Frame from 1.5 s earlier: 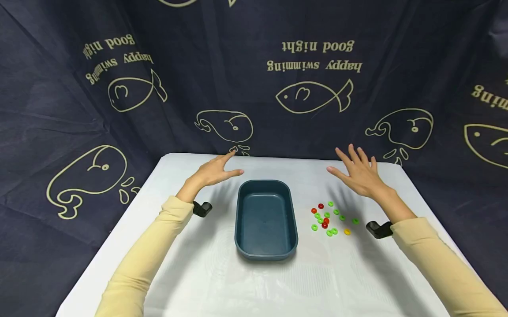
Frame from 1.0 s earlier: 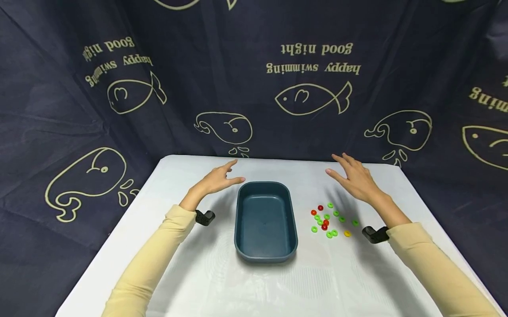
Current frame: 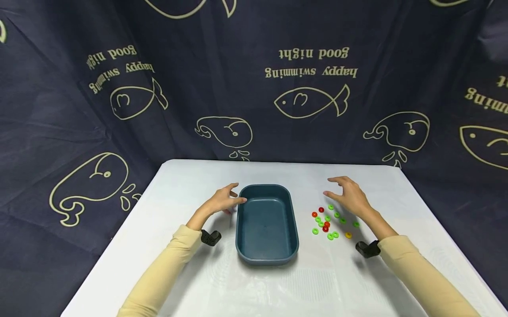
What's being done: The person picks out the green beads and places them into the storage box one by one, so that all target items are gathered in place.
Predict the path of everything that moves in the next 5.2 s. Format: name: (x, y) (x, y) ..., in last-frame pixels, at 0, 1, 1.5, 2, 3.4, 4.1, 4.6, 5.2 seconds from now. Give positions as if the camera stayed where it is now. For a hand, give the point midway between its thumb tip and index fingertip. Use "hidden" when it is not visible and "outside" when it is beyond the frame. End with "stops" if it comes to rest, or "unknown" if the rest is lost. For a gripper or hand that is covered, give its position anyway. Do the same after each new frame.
green ring bead: (331, 207) (331, 207) (331, 206) (331, 206) (251, 196) (249, 204) stops
left hand: (242, 192) (243, 206) stops
right hand: (328, 187) (330, 208) (332, 208) (332, 208) (250, 198) (249, 203) (256, 184) (284, 177)

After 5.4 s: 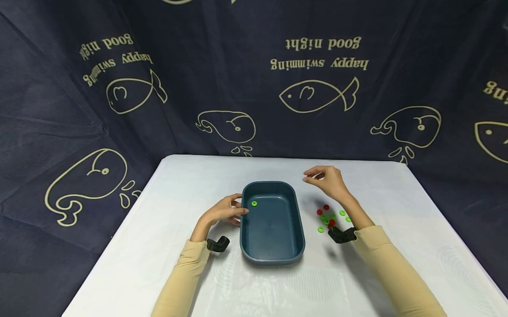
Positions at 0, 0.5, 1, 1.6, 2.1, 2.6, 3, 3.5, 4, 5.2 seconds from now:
green ring bead: (363, 222) (363, 222) (363, 222) (362, 221) (362, 220) (354, 195) (330, 177) (293, 172) (262, 186) (260, 200)
right hand: (305, 178) (345, 194) (366, 216) (364, 221) (364, 222) (355, 198) (331, 178) (293, 175) (261, 188) (260, 199)

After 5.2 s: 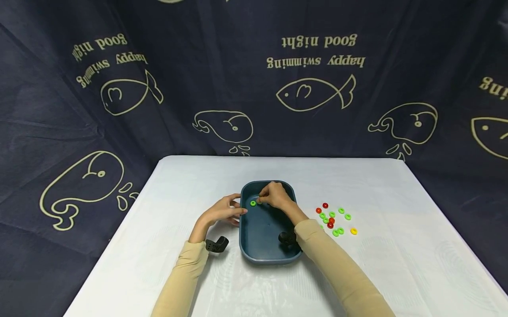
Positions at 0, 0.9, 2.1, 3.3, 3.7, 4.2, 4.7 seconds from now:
right hand: (258, 199) (266, 177) (332, 184) (348, 215) (348, 218) (350, 217) (350, 208)

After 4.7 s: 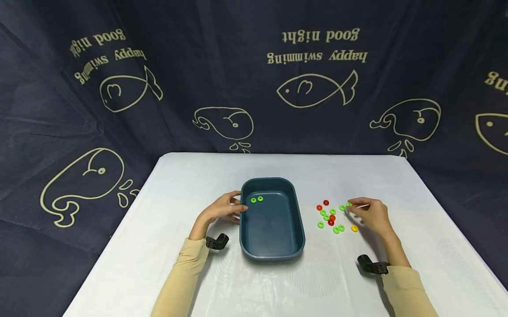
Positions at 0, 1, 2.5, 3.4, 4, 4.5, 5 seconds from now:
green ring bead: (349, 204) (308, 172) (253, 192) (255, 195) stops
right hand: (351, 205) (308, 174) (252, 193) (254, 194) (257, 185) (266, 173) (285, 169)

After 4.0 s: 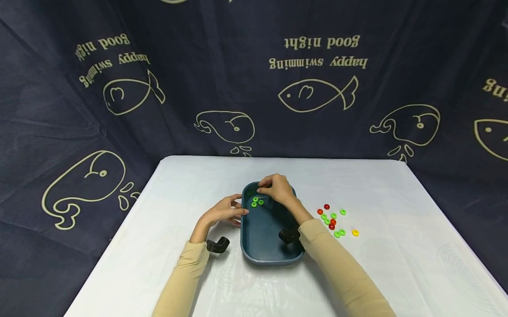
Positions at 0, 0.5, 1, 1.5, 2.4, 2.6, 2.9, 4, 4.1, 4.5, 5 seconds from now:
green ring bead: (343, 212) (343, 212) (343, 212) (343, 212) (343, 212) (343, 212) (343, 212) (344, 208) (345, 208) (343, 197) (325, 180)
right hand: (258, 188) (267, 176) (286, 172) (311, 174) (341, 192) (345, 198) (347, 204) (346, 210) (346, 209) (345, 198) (326, 181)

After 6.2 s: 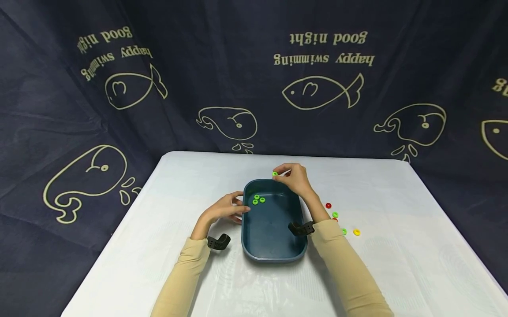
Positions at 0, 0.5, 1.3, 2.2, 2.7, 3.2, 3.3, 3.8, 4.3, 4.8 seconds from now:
green ring bead: (275, 173) (260, 187) (262, 195) stops
right hand: (274, 175) (259, 189) (261, 195) (263, 188) (266, 176) (280, 170) (282, 170) (299, 175) (319, 178) (332, 191)

